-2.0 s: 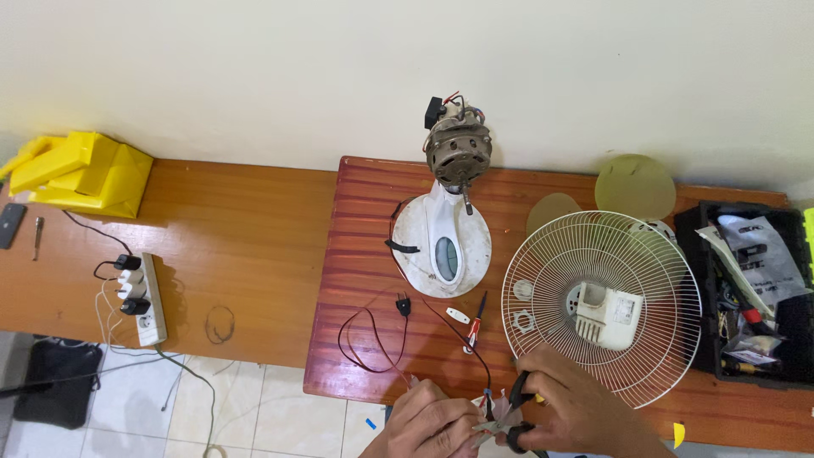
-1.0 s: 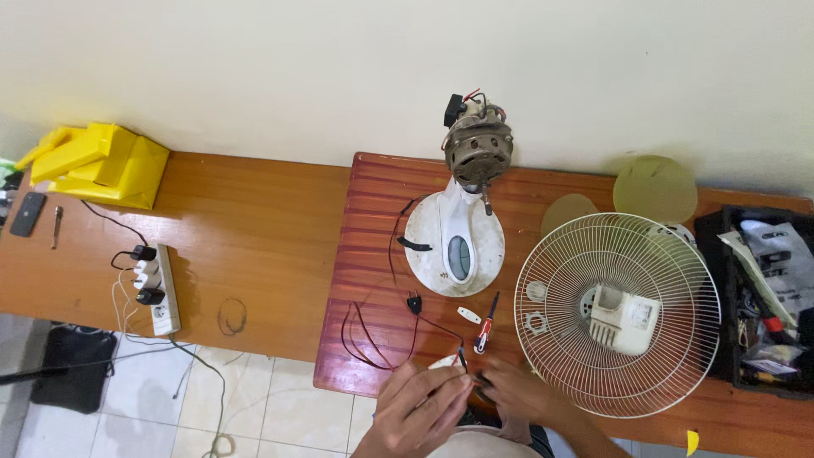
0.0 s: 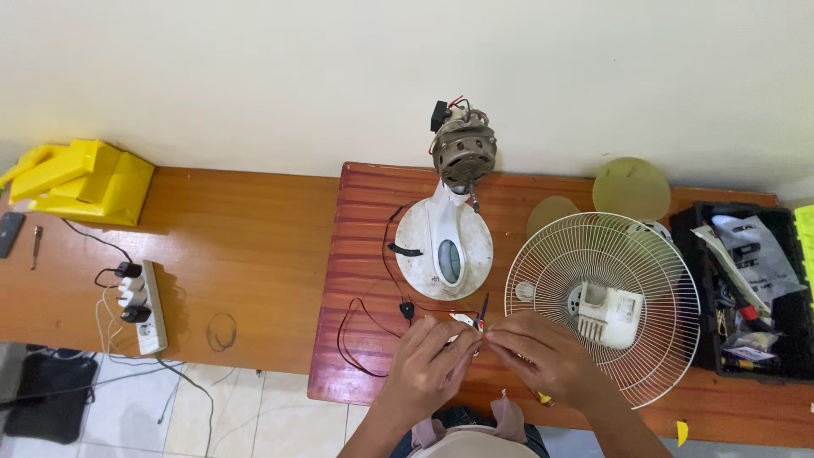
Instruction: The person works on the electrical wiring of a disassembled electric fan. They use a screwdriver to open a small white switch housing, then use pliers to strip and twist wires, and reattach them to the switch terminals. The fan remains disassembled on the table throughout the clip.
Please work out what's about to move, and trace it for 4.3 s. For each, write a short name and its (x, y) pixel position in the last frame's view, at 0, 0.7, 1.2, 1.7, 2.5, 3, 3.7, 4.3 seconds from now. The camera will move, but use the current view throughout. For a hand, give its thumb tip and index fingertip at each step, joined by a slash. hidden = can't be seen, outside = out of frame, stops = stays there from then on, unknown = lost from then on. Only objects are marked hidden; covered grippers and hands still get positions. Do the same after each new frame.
red and black power cord with plug: (404, 338) (400, 344) (392, 352) (393, 356) (396, 356) (386, 359) (388, 354) (386, 350)
left hand: (470, 351)/(473, 333) (470, 364)/(479, 348) (470, 366)/(469, 356) (469, 383)/(471, 370) (474, 387)/(473, 379) (472, 378)/(468, 365) (472, 368)/(471, 354) (466, 365)/(466, 352)
right hand: (490, 353)/(492, 334) (487, 361)/(488, 345) (493, 371)/(483, 351) (482, 383)/(489, 371) (493, 396)/(499, 382) (496, 351)/(496, 337) (492, 376)/(487, 351) (491, 385)/(487, 356)

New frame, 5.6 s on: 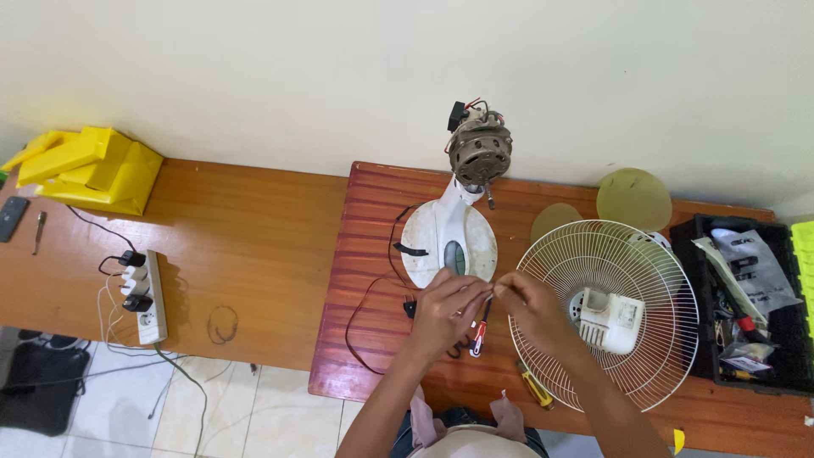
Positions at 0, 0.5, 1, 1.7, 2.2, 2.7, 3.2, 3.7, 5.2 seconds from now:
white switch housing: hidden hidden hidden hidden (527, 339) (524, 347) (526, 350) (520, 358) (514, 337)
red and black power cord with plug: (413, 290) (424, 285) (431, 281) (461, 306) (471, 307) (471, 307) (452, 315) (445, 311) (427, 337)
left hand: (484, 297)/(488, 283) (497, 290)/(501, 281) (508, 290)/(513, 278) (537, 313)/(544, 303) (548, 331)/(548, 320) (546, 337)/(545, 325) (527, 340)/(531, 331) (526, 354)/(530, 342) (505, 368)/(510, 349)
right hand: (500, 291)/(498, 295) (509, 299)/(511, 279) (521, 290)/(520, 287) (553, 316)/(550, 303) (565, 330)/(564, 313) (552, 331)/(561, 321) (551, 339)/(542, 318) (546, 357)/(538, 339) (518, 364)/(534, 331)

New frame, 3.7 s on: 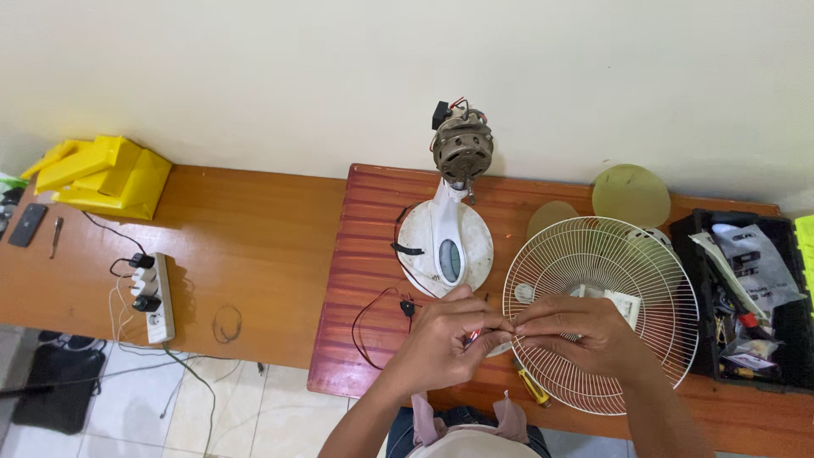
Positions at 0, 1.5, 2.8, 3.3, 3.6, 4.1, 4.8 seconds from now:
red, white and blue screwdriver: (473, 335) (473, 335) (473, 335) (473, 335) (474, 330) (484, 322) (540, 371)
white switch housing: (499, 346) (493, 326) (502, 356) (464, 331) (433, 302) (435, 334) (437, 350)
red and black power cord with plug: (429, 302) (409, 326) (414, 336) (404, 326) (419, 326) (415, 354) (412, 375)
left hand: (504, 342)/(507, 330) (482, 355)/(484, 335) (494, 374)/(469, 369) (459, 348)/(444, 338) (434, 325)/(419, 309) (431, 351)/(416, 337) (439, 363)/(419, 350)
right hand: (528, 347)/(519, 329) (501, 354)/(514, 321) (512, 373)/(523, 355) (491, 366)/(497, 324) (467, 325)/(465, 322) (476, 331)/(484, 312) (557, 380)/(564, 351)

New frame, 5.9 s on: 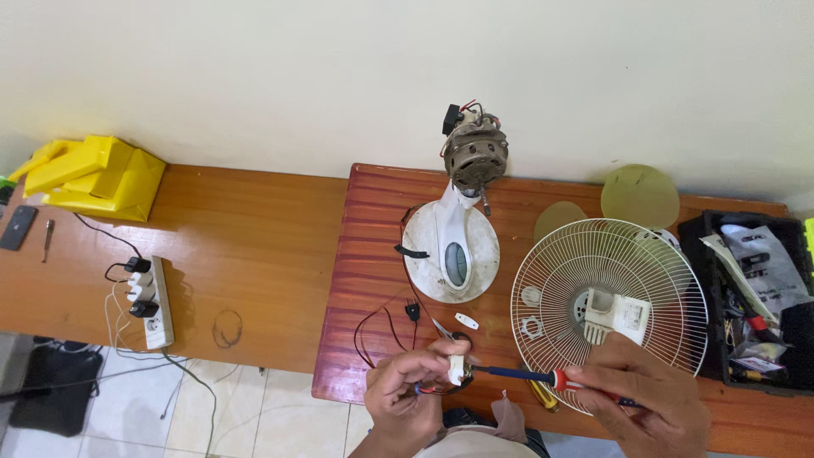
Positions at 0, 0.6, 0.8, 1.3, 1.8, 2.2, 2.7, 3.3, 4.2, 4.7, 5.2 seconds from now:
red, white and blue screwdriver: (562, 380) (554, 378) (553, 376) (560, 371) (554, 371) (551, 365) (552, 361) (552, 351) (539, 359) (547, 366) (515, 359)
white switch housing: (457, 369) (452, 355) (450, 348) (454, 345) (447, 348) (447, 349) (445, 346) (449, 344) (445, 341) (452, 342) (456, 339)
red and black power cord with plug: (426, 389) (422, 379) (421, 374) (425, 376) (419, 376) (419, 377) (418, 376) (421, 374) (416, 373) (420, 372) (428, 370)
left hand: (435, 374)/(440, 360) (430, 368)/(437, 347) (431, 363)/(435, 341) (439, 363)/(437, 340) (435, 362)/(431, 343) (436, 362)/(431, 343) (434, 362)/(430, 342) (437, 364)/(433, 341) (437, 358)/(430, 337) (442, 360)/(434, 336) (443, 362)/(438, 330)
right hand: (574, 392)/(577, 361) (570, 403)/(570, 351) (562, 399)/(578, 362) (586, 376)/(610, 333) (581, 389)/(598, 341) (577, 379)/(590, 327) (583, 370)/(601, 319) (589, 356)/(597, 302) (551, 372)/(544, 332) (500, 362)/(502, 341) (474, 364)/(469, 346)

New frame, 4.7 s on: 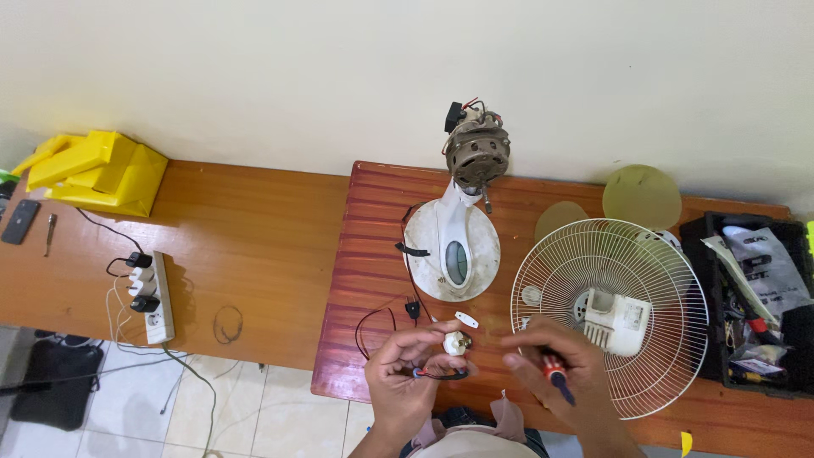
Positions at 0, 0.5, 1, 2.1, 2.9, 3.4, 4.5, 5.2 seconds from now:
red, white and blue screwdriver: (553, 369) (521, 362) (517, 372) (522, 369) (520, 375) (532, 357) (480, 321) (479, 324)
white switch housing: (455, 342) (460, 339) (452, 322) (467, 339) (467, 339) (473, 341) (450, 307) (454, 304)
red and black power cord with plug: (424, 373) (431, 370) (436, 380) (447, 387) (447, 385) (444, 384) (427, 332) (436, 333)
left hand: (445, 360)/(438, 337) (446, 363)/(442, 330) (459, 356)/(452, 340) (474, 376)/(469, 359) (470, 374)/(468, 358) (472, 375)/(466, 354) (442, 334)/(444, 308) (447, 331)/(449, 302)
right hand: (504, 363)/(506, 342) (478, 365)/(474, 347) (478, 363)/(482, 349) (485, 355)/(486, 333) (484, 355)/(482, 331) (490, 355)/(488, 327) (472, 322)/(476, 326) (479, 326)/(470, 321)

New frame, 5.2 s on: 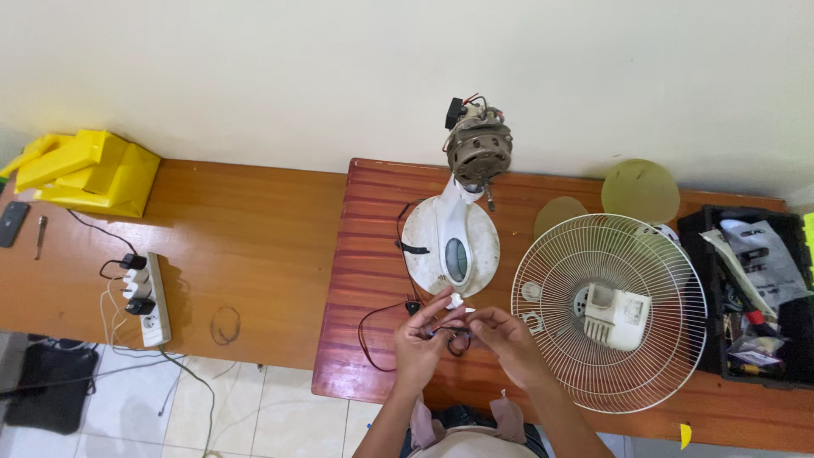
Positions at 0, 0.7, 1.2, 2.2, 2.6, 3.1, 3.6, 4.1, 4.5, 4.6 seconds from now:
black-handled scissors: (455, 338) (455, 338) (455, 338) (514, 383) (511, 389) (511, 387) (510, 394) stops
white switch housing: (454, 302) (395, 280) (382, 262) stops
red and black power cord with plug: (436, 331) (451, 339) (453, 334) (443, 371) (452, 385) (468, 402) (472, 414) stops
left hand: (447, 328)/(449, 299) (469, 348)/(461, 330) (472, 333)/(470, 323) (468, 367)/(462, 356) (486, 380)/(479, 364) (493, 380)/(483, 367) (484, 390)/(483, 376) stops
right hand: (479, 323)/(470, 318) (483, 331)/(479, 321) (485, 321)/(479, 319) (503, 401)/(513, 377) (505, 427)/(530, 388) (505, 423)/(529, 392) (513, 423)/(532, 388) (520, 425)/(535, 388) stops

